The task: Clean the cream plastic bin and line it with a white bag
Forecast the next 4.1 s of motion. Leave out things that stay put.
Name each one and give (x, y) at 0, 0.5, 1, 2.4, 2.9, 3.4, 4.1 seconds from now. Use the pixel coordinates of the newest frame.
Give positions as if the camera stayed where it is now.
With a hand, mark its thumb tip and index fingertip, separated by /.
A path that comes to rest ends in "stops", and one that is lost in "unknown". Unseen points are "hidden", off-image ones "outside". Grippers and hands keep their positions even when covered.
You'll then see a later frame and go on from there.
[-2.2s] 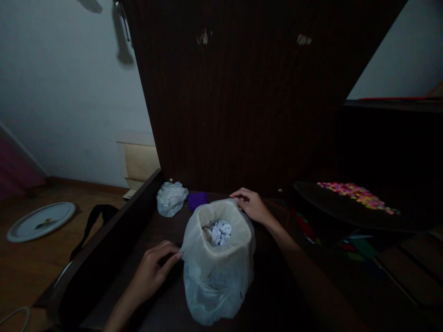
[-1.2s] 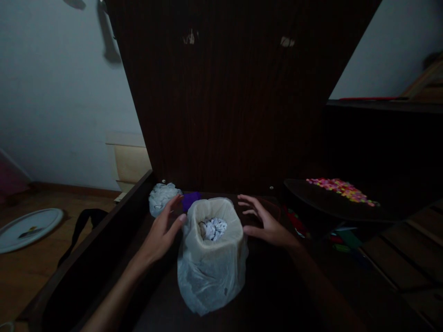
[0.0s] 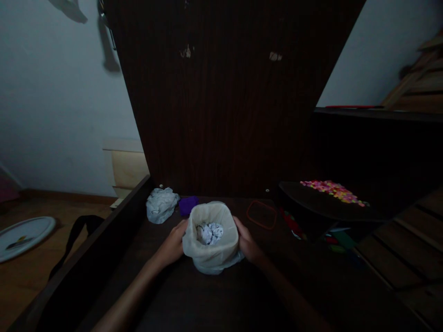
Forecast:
brown bin rim ring: (262, 214) (262, 214) (262, 214) (219, 221) (217, 220) (217, 221) (218, 225)
left hand: (197, 237)/(201, 218) (197, 235)/(200, 221) (188, 264)/(182, 212) (205, 252)/(195, 203) (203, 239)/(202, 206) (204, 241)/(202, 207) (200, 261)/(194, 214)
right hand: (227, 232)/(221, 215) (260, 223)/(263, 209) (259, 226)/(267, 204) (228, 254)/(222, 205) (228, 257)/(221, 202) (228, 251)/(224, 202) (230, 270)/(231, 207)

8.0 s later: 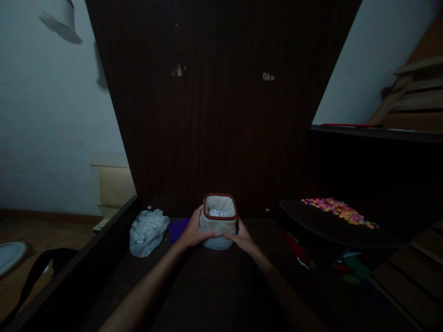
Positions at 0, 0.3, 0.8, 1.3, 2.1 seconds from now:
left hand: (218, 235)/(208, 204) (213, 239)/(200, 207) (208, 243)/(209, 221) (201, 243)/(197, 221) outside
right hand: (222, 234)/(227, 214) (227, 237)/(234, 213) (225, 234)/(226, 222) (238, 225)/(239, 220) (230, 231)/(232, 229)

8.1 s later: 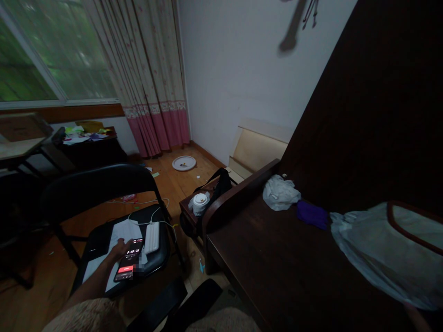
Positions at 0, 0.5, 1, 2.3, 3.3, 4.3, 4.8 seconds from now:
cream bin lined with white bag: (401, 253) (401, 253) (401, 253) (388, 238) (397, 242) stops

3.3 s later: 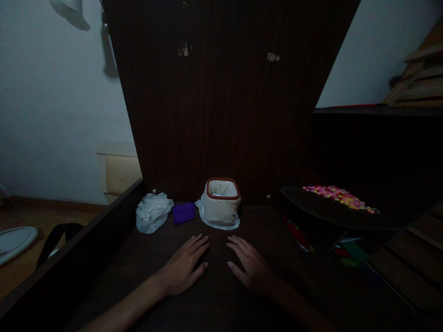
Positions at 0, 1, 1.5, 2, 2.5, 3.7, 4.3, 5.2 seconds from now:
right hand: (231, 261)/(226, 246) (228, 271)/(222, 246) (228, 271)/(222, 247) (227, 271)/(222, 247) (227, 271)/(222, 247) (227, 271)/(222, 247) (227, 271)/(222, 248) (224, 202)/(220, 194)

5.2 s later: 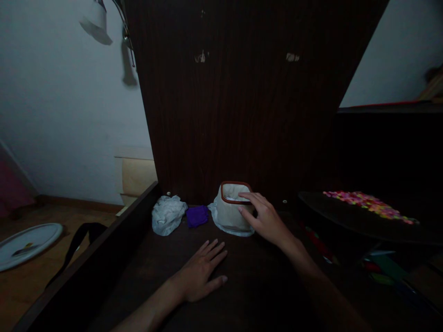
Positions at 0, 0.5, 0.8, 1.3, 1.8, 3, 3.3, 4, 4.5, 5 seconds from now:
cream bin lined with white bag: (234, 208) (233, 208) (234, 215) (229, 243) (225, 257) (228, 261) (229, 260) (228, 257) stops
brown bin rim ring: (237, 193) (238, 193) (236, 198) (231, 223) (228, 238) (228, 233) (229, 229) (241, 208) (295, 257) (292, 266)
right hand: (240, 207)/(236, 198) (235, 206)/(231, 206) (236, 211)/(232, 211) (230, 245)/(231, 247) (224, 276)/(218, 262) (232, 266)/(227, 221) (233, 255)/(229, 220) (252, 237)/(243, 196) (308, 294)/(285, 245) (310, 315)/(275, 248)

